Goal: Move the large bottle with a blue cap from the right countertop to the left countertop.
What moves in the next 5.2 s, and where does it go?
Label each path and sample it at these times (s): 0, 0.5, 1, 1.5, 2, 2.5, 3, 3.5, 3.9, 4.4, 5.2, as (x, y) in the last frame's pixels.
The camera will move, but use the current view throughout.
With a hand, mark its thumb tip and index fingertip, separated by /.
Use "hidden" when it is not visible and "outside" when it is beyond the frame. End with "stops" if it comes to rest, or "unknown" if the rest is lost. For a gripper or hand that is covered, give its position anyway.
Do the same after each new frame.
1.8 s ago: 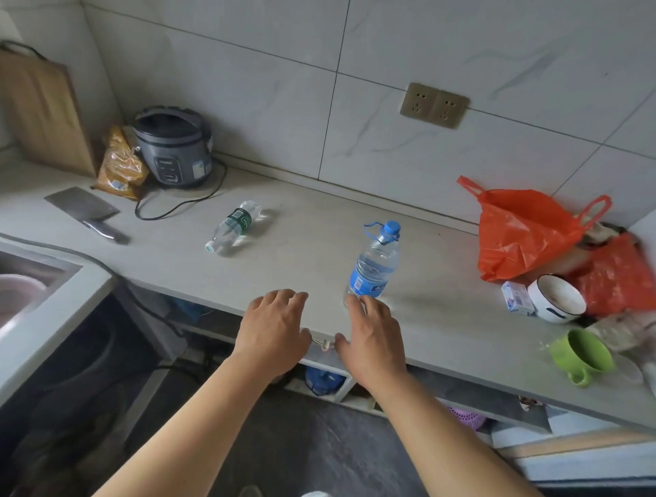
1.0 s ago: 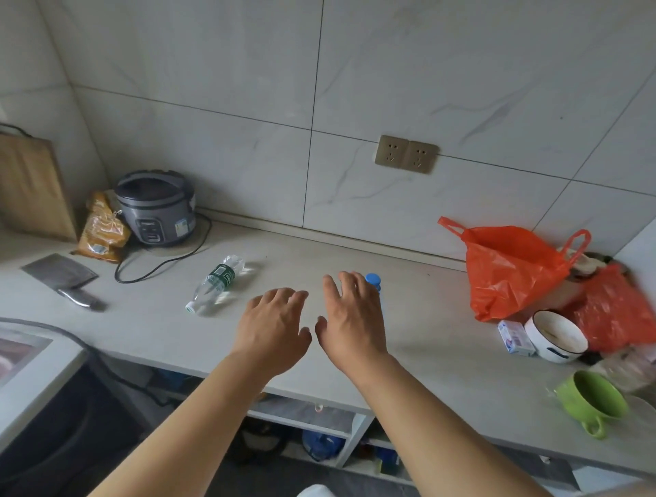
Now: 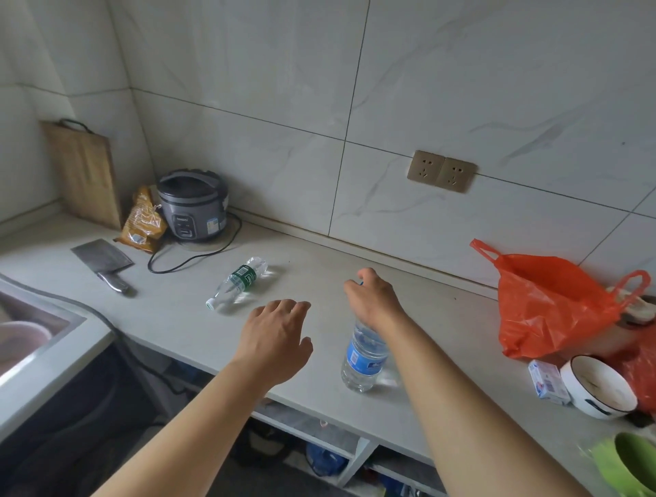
large clear water bottle with blue cap and handle: (368, 346) (368, 344) (368, 339) (366, 339) (289, 362) outside hidden hidden hidden hidden hidden
left hand: (310, 333)/(306, 299) (308, 326)/(302, 293) (314, 321)/(309, 289) (307, 321)/(300, 289) (252, 339)/(242, 306) outside unknown
right hand: (352, 284)/(357, 280) (359, 259)/(359, 279) (400, 244)/(369, 269) (392, 243)/(359, 270) (327, 244)/(299, 285) (56, 349)/(64, 408) outside unknown

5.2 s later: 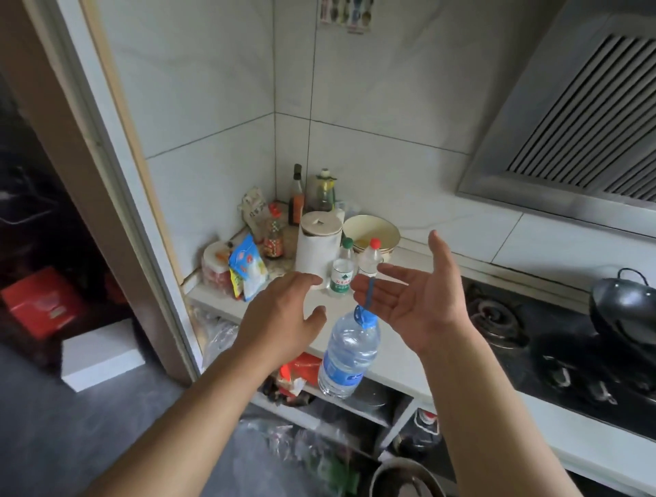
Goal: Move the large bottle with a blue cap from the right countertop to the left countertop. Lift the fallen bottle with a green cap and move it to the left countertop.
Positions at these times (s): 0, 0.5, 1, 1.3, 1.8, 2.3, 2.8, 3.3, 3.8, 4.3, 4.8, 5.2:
large clear water bottle with blue cap and handle: (350, 351) (325, 272) (286, 226) (279, 218) (282, 217) (283, 218) (295, 231) (307, 243) hidden hidden hidden hidden
left hand: (322, 308)/(317, 280) (315, 255)/(312, 235) (297, 227)/(296, 212) (290, 222)/(290, 208) (293, 216)/(293, 202) (295, 213)/(294, 198) (326, 212)/(330, 197) (424, 346)/(441, 329) outside unknown
right hand: (421, 234)/(374, 271) (395, 190)/(357, 225) (357, 176)/(329, 203) (347, 169)/(323, 195) (338, 175)/(318, 200) (340, 180)/(319, 199) (347, 221)/(358, 212) (449, 363)/(488, 347) unknown

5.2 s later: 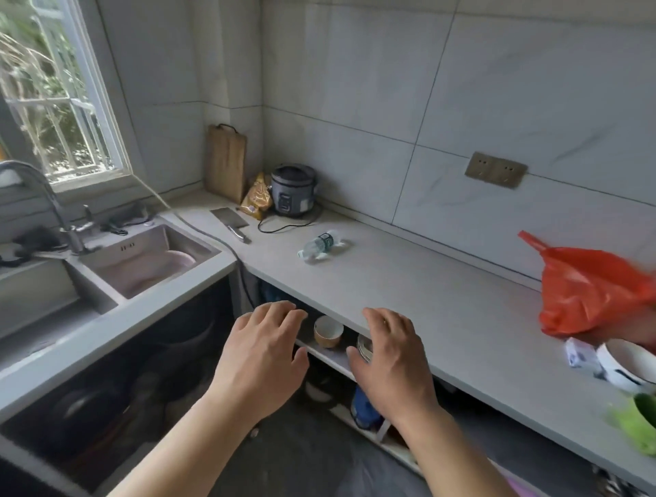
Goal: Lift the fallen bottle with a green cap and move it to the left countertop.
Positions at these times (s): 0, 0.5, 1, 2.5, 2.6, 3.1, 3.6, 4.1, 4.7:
small clear bottle with green label and white-green cap: (320, 246) (320, 246) (320, 246) (317, 239) (318, 242) (317, 248) (317, 245) (314, 234) (290, 225)
left hand: (309, 345)/(304, 306) (323, 293)/(316, 268) (294, 239)/(292, 224) (306, 247)/(302, 239) (306, 245)/(302, 239) (302, 246)/(299, 241) (300, 237)/(294, 231) (293, 229)/(284, 218) (256, 238)/(246, 224)
right hand: (349, 349)/(364, 313) (347, 296)/(354, 272) (316, 257)/(321, 240) (327, 239)/(314, 227) (328, 241)/(315, 228) (324, 246)/(308, 234) (324, 240)/(310, 229) (325, 228)/(311, 220) (294, 231)/(292, 212)

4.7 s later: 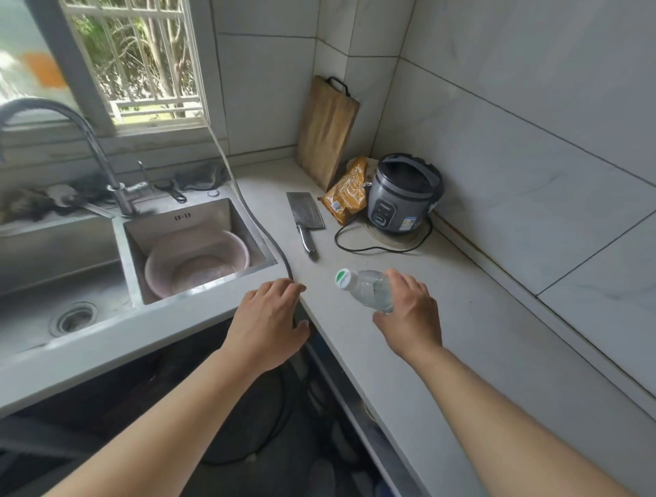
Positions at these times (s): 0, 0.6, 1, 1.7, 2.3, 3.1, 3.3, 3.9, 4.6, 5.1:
small clear bottle with green label and white-green cap: (376, 291) (360, 322) (264, 412) hidden hidden hidden hidden hidden hidden hidden
left hand: (308, 318)/(303, 282) (300, 353)/(285, 307) outside/(176, 447) unknown
right hand: (378, 313)/(387, 277) (339, 345)/(348, 307) (245, 448)/(250, 396) unknown

